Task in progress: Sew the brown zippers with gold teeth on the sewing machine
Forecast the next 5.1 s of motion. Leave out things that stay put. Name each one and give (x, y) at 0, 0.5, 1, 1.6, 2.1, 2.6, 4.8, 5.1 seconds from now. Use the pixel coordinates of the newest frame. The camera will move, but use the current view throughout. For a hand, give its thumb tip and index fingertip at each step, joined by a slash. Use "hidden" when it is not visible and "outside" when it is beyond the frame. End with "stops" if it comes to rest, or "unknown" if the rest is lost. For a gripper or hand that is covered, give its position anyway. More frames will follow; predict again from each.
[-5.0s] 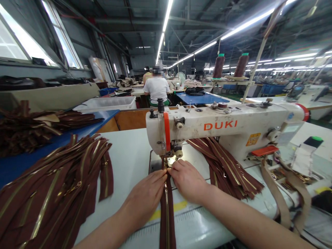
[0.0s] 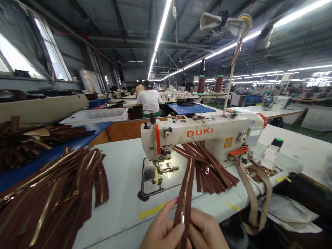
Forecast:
brown zipper with gold teeth: (184, 211) (197, 217) (148, 221) (152, 188) (155, 185) (155, 187) (158, 177) (158, 177)
right hand: (181, 223)/(185, 245) (193, 185)/(196, 198) (152, 219)/(148, 239) (158, 190)/(158, 194) (160, 186)/(158, 190) (159, 188)/(157, 192) (157, 166)/(158, 165) (157, 164)/(156, 164)

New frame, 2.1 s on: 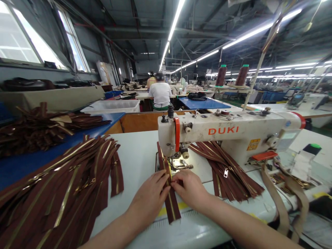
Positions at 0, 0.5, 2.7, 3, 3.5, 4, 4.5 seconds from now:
brown zipper with gold teeth: (169, 181) (169, 183) (171, 173) stops
left hand: (168, 185)/(170, 178) (168, 187)/(170, 178) (172, 181)/(174, 173) stops
right hand: (174, 183)/(172, 186) (174, 185)/(172, 189) (171, 160)/(171, 160) stops

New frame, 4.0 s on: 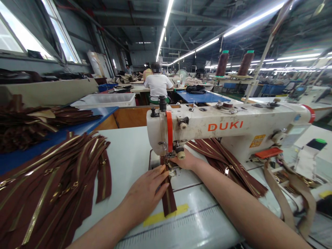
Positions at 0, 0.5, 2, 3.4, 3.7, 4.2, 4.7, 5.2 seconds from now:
brown zipper with gold teeth: (167, 174) (166, 174) (165, 173) (166, 175) (165, 172) (165, 174) (165, 167) (166, 162)
left hand: (167, 183)/(169, 173) (167, 184)/(169, 173) (167, 211)/(173, 199) (167, 221)/(181, 208) (165, 221)/(178, 207) (166, 222)/(178, 208) (167, 209)/(175, 198) (168, 186)/(173, 179)
right hand: (165, 157)/(164, 157) (166, 158)/(163, 157) (180, 198)/(174, 201) (182, 217)/(175, 219) (172, 183)/(170, 184) (170, 186)/(172, 187) (172, 181)/(173, 182) (171, 175)/(171, 176)

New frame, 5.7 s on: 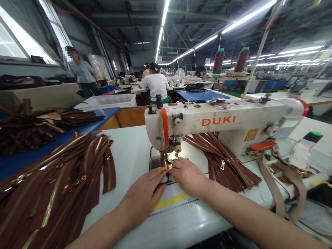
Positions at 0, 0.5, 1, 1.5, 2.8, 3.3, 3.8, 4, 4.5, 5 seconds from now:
brown zipper with gold teeth: (164, 158) (163, 154) (162, 154) (160, 154) (159, 184) (167, 211) (118, 219) (120, 203) (122, 200) (116, 204)
left hand: (164, 185)/(166, 173) (163, 170)/(166, 164) (162, 166)/(166, 163) (160, 169)/(164, 167) (166, 193)/(167, 191) (181, 241)/(180, 215) outside/(88, 243) (101, 213)/(110, 194) (157, 183)/(164, 184) (157, 181)/(164, 184)
right hand: (171, 175)/(171, 175) (170, 170)/(171, 171) (172, 168)/(172, 172) (172, 168)/(173, 172) unknown

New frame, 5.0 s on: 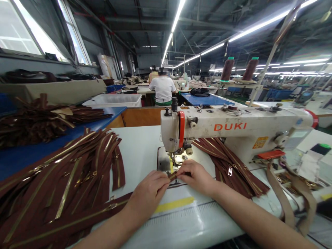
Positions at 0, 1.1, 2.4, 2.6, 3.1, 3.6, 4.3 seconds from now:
brown zipper with gold teeth: (127, 201) (128, 202) (173, 221) (174, 221) (174, 219) (176, 210) (175, 208)
left hand: (167, 182)/(172, 185) (163, 186)/(173, 184) (170, 186)/(178, 181) (171, 184)/(178, 180) (171, 184)/(178, 177) (172, 177)/(179, 171) (172, 175)/(177, 170)
right hand: (179, 176)/(177, 180) (178, 173)/(178, 176) (180, 176)/(177, 179) (181, 183)/(176, 184) (178, 186)/(179, 189) (179, 179)/(178, 181) (178, 176)/(177, 177)

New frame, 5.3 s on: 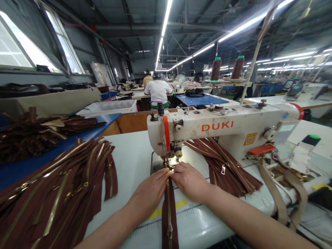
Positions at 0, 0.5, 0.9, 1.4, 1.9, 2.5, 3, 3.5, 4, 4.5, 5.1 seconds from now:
brown zipper with gold teeth: (169, 206) (172, 210) (172, 207) (171, 204) (172, 204) (172, 205) (172, 205) (171, 201) (169, 193) (171, 193) (152, 206)
left hand: (165, 180)/(171, 173) (172, 238)/(181, 223) (176, 225)/(185, 214) (176, 229)/(184, 219) (166, 202)/(177, 200) (167, 203)/(176, 201) (166, 203)/(177, 197) (167, 197)/(175, 191) (166, 184)/(171, 176) (166, 184)/(171, 177) (153, 248)/(155, 217)
right hand: (173, 178)/(171, 179) (179, 206)/(178, 210) (179, 203)/(178, 211) (177, 205)/(174, 209) (177, 211)/(174, 207) (179, 209)/(178, 208) (179, 208)/(176, 207) (178, 200)/(176, 200) (174, 179)/(173, 180) (174, 176)/(172, 177) (174, 179)/(170, 179)

